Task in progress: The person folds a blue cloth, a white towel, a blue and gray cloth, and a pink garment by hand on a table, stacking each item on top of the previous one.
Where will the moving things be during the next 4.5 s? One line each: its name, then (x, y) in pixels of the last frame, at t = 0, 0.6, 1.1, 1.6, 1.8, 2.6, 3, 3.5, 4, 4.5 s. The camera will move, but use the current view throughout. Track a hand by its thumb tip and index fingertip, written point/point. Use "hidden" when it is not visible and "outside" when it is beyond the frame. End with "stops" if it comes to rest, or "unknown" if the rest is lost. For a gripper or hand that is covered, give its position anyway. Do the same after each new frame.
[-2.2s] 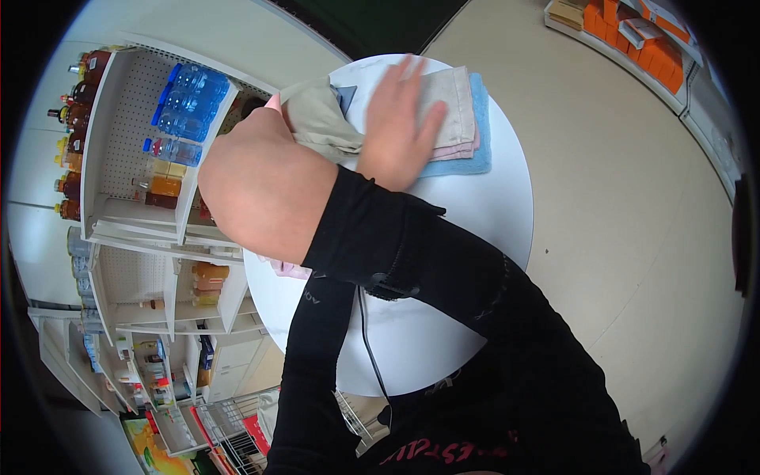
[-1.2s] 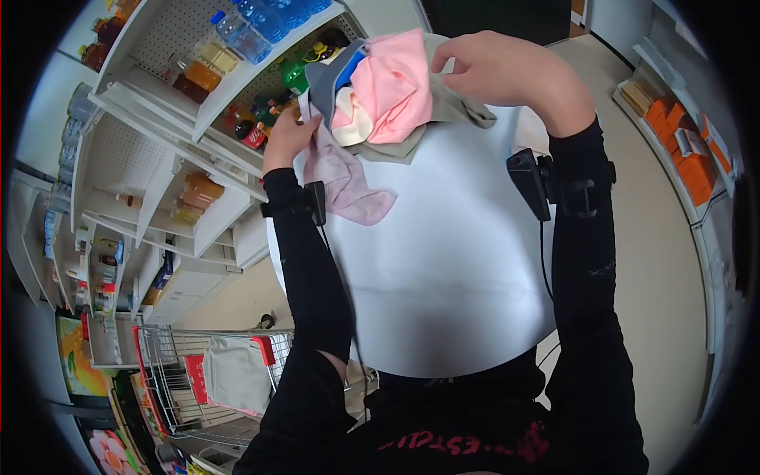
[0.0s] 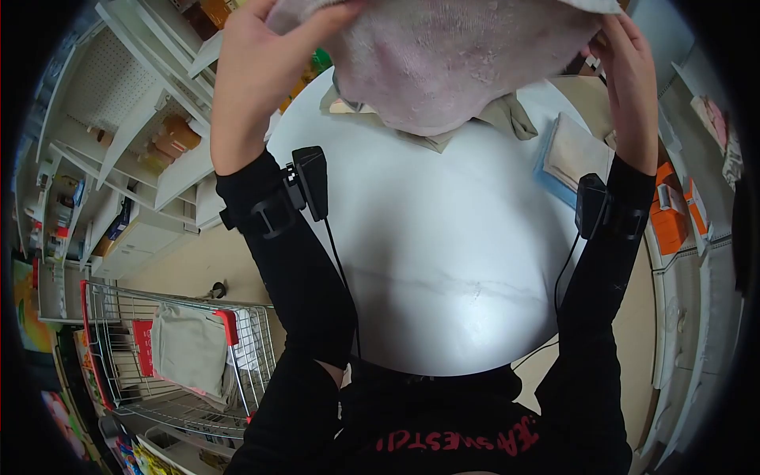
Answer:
pale pink-white towel: (445, 53) (462, 67) (462, 79) (484, 23) (481, 26) (489, 19) (459, 19) (464, 38) (451, 22) (474, 21)
left hand: (357, 14)/(347, 1) (396, 42)/(383, 39) (394, 37)/(376, 45) (338, 16)/(348, 7) (324, 12)/(330, 1) outside outside outside outside outside
right hand: (590, 2)/outside (526, 53)/(523, 51) (526, 47)/(519, 44) (607, 23)/(595, 6) (611, 32)/(601, 14) (620, 10)/outside (594, 10)/outside (592, 17)/(569, 1) (579, 5)/outside (588, 7)/outside

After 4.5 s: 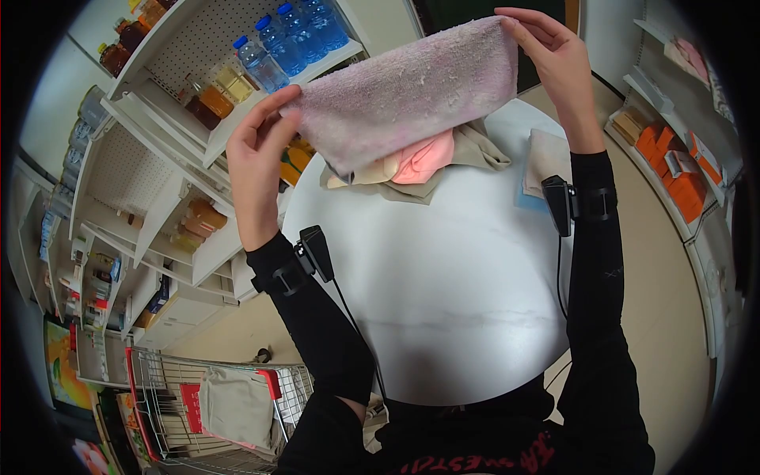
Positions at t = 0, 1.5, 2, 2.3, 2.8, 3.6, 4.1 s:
pale pink-white towel: (406, 93) (396, 101) (388, 107) (396, 108) (392, 111) (398, 167) (434, 107)
left hand: (285, 111)/(291, 94) (296, 102)/(279, 74) (292, 102)/(276, 73) (301, 100)/(280, 67) (302, 94)/(281, 65) (352, 99)/(339, 60) (330, 75)/(399, 82)
right hand: (507, 24)/(500, 15) (500, 29)/(490, 7) (493, 34)/(483, 11) (497, 33)/(489, 2) (492, 38)/(480, 8) (415, 165)/(418, 165) (450, 29)/(426, 42)

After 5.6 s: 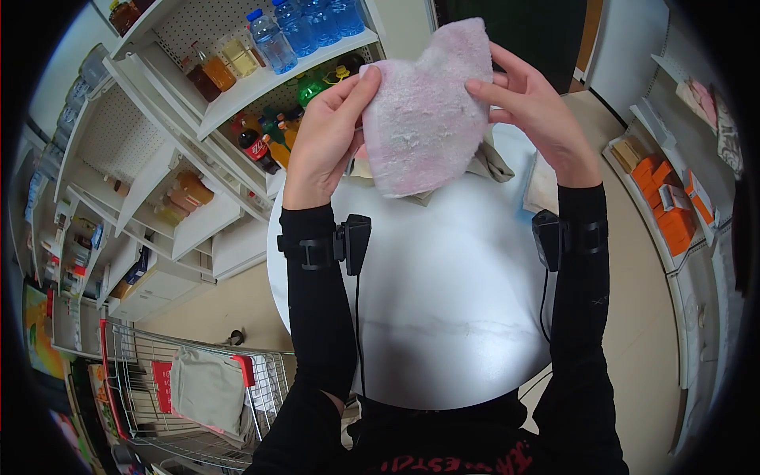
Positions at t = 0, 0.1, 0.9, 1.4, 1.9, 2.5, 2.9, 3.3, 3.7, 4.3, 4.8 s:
pale pink-white towel: (425, 119) (428, 122) (439, 120) (442, 127) (447, 120) (434, 117) (446, 122) (443, 115) (432, 109) (436, 99) (429, 101)
left hand: (384, 80)/(390, 76) (382, 81)/(386, 77) (373, 90)/(376, 56) (374, 96)/(373, 74) (370, 106)/(376, 98) (375, 97)/(378, 72) (373, 97)/(372, 75) (359, 84)/(343, 81) (362, 79)/(356, 74) (355, 63)/(367, 57) (366, 69)/(366, 69)
right hand: (473, 75)/(468, 49) (464, 86)/(456, 60) (482, 67)/(462, 48) (477, 73)/(455, 50) (497, 57)/(472, 35) (483, 68)/(465, 55) (500, 77)/(483, 65) (506, 72)/(486, 68) (496, 61)/(474, 52) (488, 57)/(468, 45) (475, 66)/(464, 47)

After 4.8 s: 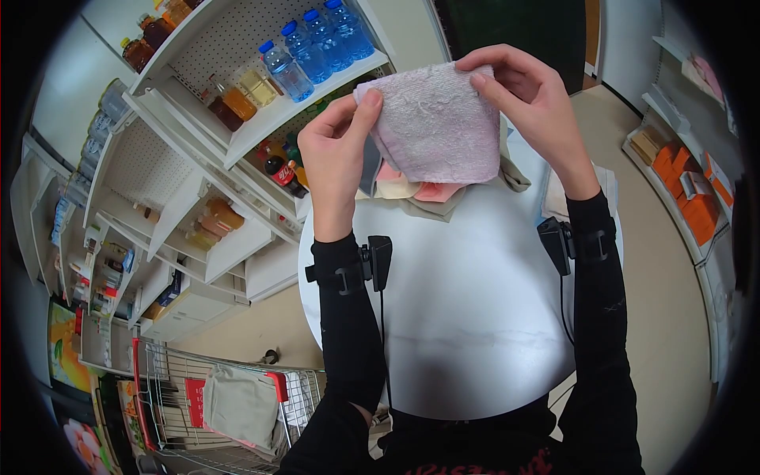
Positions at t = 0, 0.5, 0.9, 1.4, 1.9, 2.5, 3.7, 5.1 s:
pale pink-white towel: (435, 123) (441, 116) (445, 119) (441, 118) (431, 122) (447, 131) (564, 193) (574, 181)
left hand: (372, 99)/(374, 97) (401, 105)/(395, 95) (397, 114)/(387, 96) (388, 98)/(381, 88) (384, 96)/(371, 80) (400, 107)/(405, 94) (571, 157)/(564, 141) (597, 216)/(605, 190)
right hand: (473, 84)/(461, 66) (476, 77)/(463, 53) (484, 71)/(471, 44) (476, 73)/(463, 43) (466, 97)/(454, 56) (462, 93)/(451, 88) (474, 128)/(478, 99) (443, 168)/(448, 138)

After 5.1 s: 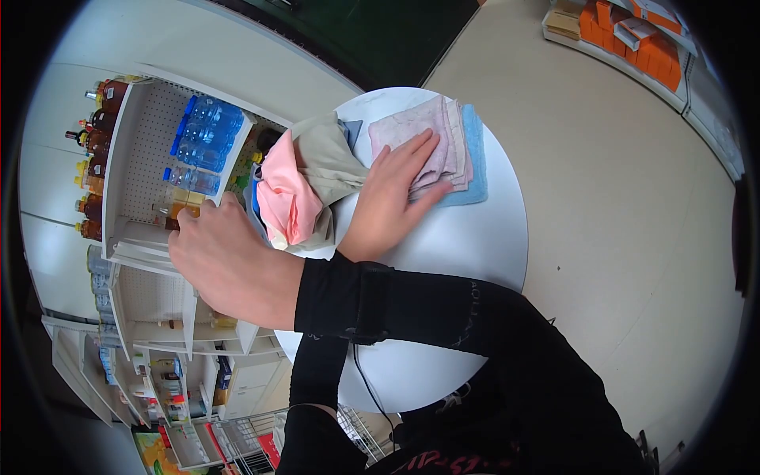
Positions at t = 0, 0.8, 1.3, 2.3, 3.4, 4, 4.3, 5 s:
blue and gray cloth: (255, 199) (255, 199) (255, 199) (255, 199) (255, 199) (255, 199) (250, 206) (222, 284)
pink and cream garment: (286, 192) (286, 192) (286, 192) (286, 192) (286, 192) (286, 192) (286, 192) (270, 213)
left hand: (437, 175)/(435, 138) (417, 178)/(426, 146) (425, 174)/(431, 147) (420, 188)/(425, 158) (373, 196)/(375, 168) (228, 201)/(221, 190) (239, 217)/(238, 208) (178, 269)/(173, 259)
right hand: (215, 269)/(208, 250) (222, 272)/(216, 253) (224, 274)/(219, 255) (230, 279)/(229, 265) (241, 212)/(243, 207) (273, 135)/(273, 123) (243, 186)/(246, 178) (282, 191)/(273, 171)

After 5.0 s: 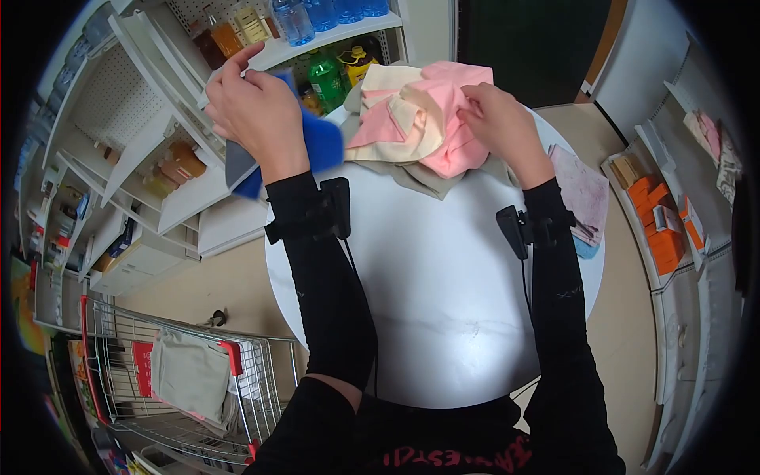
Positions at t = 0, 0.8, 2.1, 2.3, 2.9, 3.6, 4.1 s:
blue and gray cloth: (297, 140) (358, 112) (405, 79) (402, 81) (448, 67) (491, 77) (483, 73)
pink and cream garment: (422, 119) (483, 141) stops
left hand: (253, 69)/(257, 51) (353, 44)/outside (366, 11)/(362, 6) (341, 6)/(357, 3) (365, 19)/(365, 10) (352, 48)/(349, 59) (372, 38)/(373, 19)
right hand: (464, 116)/(464, 91) (413, 121)/(410, 76) (484, 90)/(460, 61) (466, 100)/(450, 69) (538, 49)/(522, 22) (600, 65)/(588, 30) (587, 61)/(572, 24)

